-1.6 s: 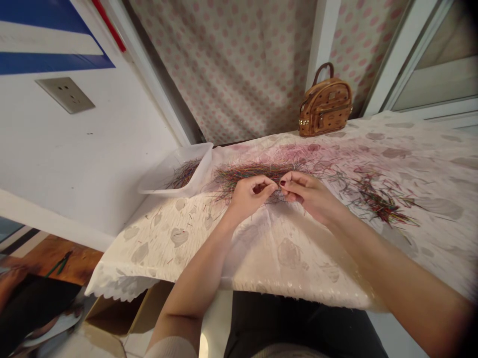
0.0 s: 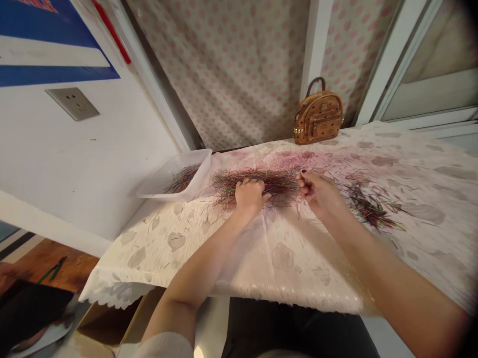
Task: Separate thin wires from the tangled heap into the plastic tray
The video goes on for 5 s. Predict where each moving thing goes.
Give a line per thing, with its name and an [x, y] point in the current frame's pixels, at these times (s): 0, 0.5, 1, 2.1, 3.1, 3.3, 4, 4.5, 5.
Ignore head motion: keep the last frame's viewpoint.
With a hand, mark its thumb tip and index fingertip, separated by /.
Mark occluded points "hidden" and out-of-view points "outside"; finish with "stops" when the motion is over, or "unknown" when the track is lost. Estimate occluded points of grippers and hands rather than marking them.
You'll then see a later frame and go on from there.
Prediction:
thin dark wire: hidden [266, 224] [266, 227] [263, 237] [274, 230] [273, 231] [270, 233] [269, 231] [279, 239]
left hand: [271, 194]/[265, 194] [274, 189]/[276, 194] [268, 185]/[273, 190] [241, 174]/[241, 179] [223, 173]/[214, 161] [236, 173]/[223, 153] [268, 191]/[274, 196] [264, 187]/[265, 192] [266, 184]/[265, 190]
right hand: [299, 173]/[302, 178] [278, 183]/[279, 193] [272, 190]/[272, 203] [264, 197]/[267, 209] [271, 189]/[277, 204] [270, 190]/[277, 204] [271, 190]/[274, 202] [272, 186]/[275, 200] [259, 204]/[262, 217]

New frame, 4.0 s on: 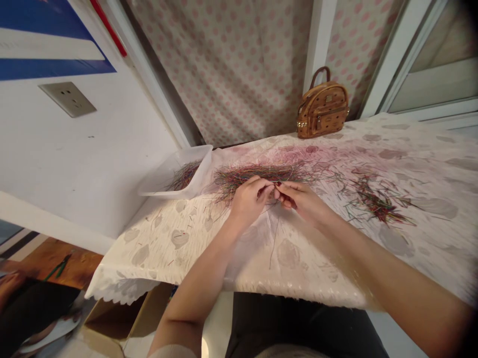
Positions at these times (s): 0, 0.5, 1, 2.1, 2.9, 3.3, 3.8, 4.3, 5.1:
thin dark wire: [276, 230] [274, 228] [284, 236] [241, 239] [241, 239] [242, 237] [248, 238] [250, 241] [244, 240]
left hand: [273, 187]/[278, 192] [268, 183]/[269, 187] [271, 179]/[269, 186] [271, 186]/[273, 191] [273, 191]/[278, 191] [275, 192]/[277, 195] [272, 187]/[271, 193] [275, 194]/[272, 200] [272, 191]/[270, 196]
right hand: [275, 185]/[279, 198] [277, 182]/[279, 195] [263, 200]/[266, 213] [281, 185]/[277, 188] [280, 185]/[283, 187] [279, 185]/[282, 187] [278, 189]/[277, 189] [278, 189]/[277, 193] [277, 191]/[273, 194]

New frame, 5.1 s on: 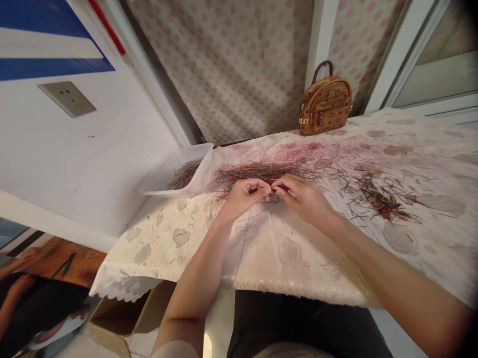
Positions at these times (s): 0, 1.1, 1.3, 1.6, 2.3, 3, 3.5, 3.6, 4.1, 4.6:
thin dark wire: [245, 239] [244, 239] [245, 239] [243, 237] [244, 235] [171, 190] [182, 180] hidden hidden hidden
small bunch of pink threads: hidden hidden hidden [287, 189] [300, 196] [301, 195] [303, 195] [304, 191] [308, 188] [312, 185]
left hand: [273, 189]/[271, 194] [273, 191]/[271, 196] [275, 191]/[276, 195] [272, 190]/[274, 194] [272, 190]/[273, 193] [179, 174]/[183, 177] [202, 166]/[204, 170] [233, 172]/[233, 176] [266, 186]/[267, 189] [265, 180]/[266, 183]
right hand: [279, 189]/[274, 192] [277, 190]/[277, 192] [278, 188]/[284, 191] [279, 186]/[285, 191] [282, 181]/[295, 189] [287, 172]/[284, 185] [295, 171]/[296, 179] [298, 169]/[301, 177] [303, 167]/[305, 176] [282, 183]/[275, 178]

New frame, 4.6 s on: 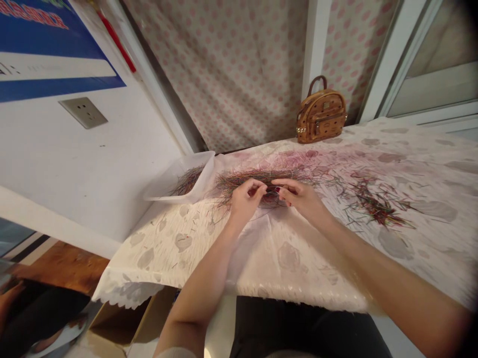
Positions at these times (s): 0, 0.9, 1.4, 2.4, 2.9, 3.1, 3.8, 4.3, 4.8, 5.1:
thin reddish-brown wire: hidden hidden [269, 220] [264, 239] [260, 241] [259, 241] [254, 247] stops
left hand: [264, 186]/[265, 189] [270, 194]/[268, 186] [270, 196]/[270, 201] [270, 185]/[272, 186] [265, 182]/[266, 188] [270, 185]/[271, 190] [273, 190]/[273, 195] [271, 194]/[272, 200] [272, 197]/[276, 200] [275, 197]/[275, 201]
right hand: [280, 189]/[273, 184] [317, 161]/[320, 169] [306, 167]/[308, 174] [276, 191]/[276, 197] [267, 204]/[273, 213] [267, 206]/[274, 215] [279, 190]/[279, 192] [278, 192]/[275, 197] [278, 192]/[279, 192] [279, 192]/[280, 191]

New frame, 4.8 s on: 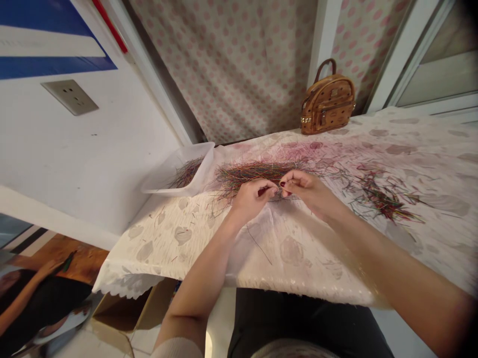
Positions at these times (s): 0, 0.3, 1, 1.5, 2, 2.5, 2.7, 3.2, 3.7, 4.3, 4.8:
left hand: [275, 191]/[279, 193] [278, 190]/[278, 194] [277, 186]/[275, 189] [276, 189]/[272, 194] [278, 193]/[276, 196] [274, 189]/[270, 193] [273, 188]/[271, 191] [273, 189]/[269, 195] stops
right hand: [282, 184]/[283, 185] [282, 185]/[284, 184] [281, 184]/[282, 186] [284, 185]/[277, 189] [281, 188]/[282, 192] [282, 187]/[273, 184] [281, 187]/[273, 182] [279, 187]/[271, 184] [278, 188]/[272, 186] [278, 190]/[269, 185] [278, 190]/[272, 192]

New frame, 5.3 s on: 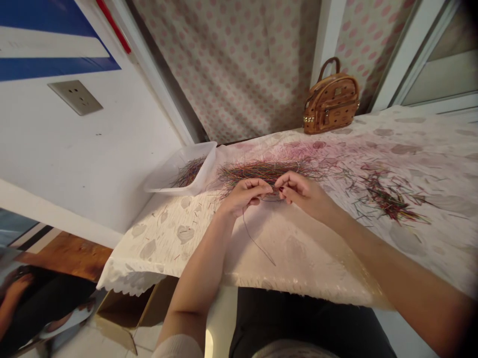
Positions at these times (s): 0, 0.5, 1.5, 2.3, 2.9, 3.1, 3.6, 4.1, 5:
thin reddish-brown wire: [249, 237] [249, 238] [253, 220] [171, 166] hidden hidden hidden hidden hidden
thin dark wire: hidden hidden hidden hidden hidden [272, 179] [276, 186] [275, 187] [280, 198]
small bunch of pink threads: hidden hidden [301, 189] [301, 185] [312, 184] [310, 189] hidden hidden hidden
left hand: [274, 189]/[270, 194] [273, 192]/[270, 196] [262, 194]/[261, 199] [172, 150]/[171, 152] [274, 184]/[276, 183] [273, 179]/[273, 184] [280, 179]/[283, 181] [276, 173]/[279, 175] [292, 193]/[293, 202]
right hand: [281, 191]/[277, 190] [279, 192]/[275, 192] [293, 174]/[305, 182] [302, 168]/[299, 173] [312, 163]/[311, 170] [304, 167]/[303, 174] [283, 182]/[277, 173] [282, 183]/[277, 177] [288, 176]/[283, 181]

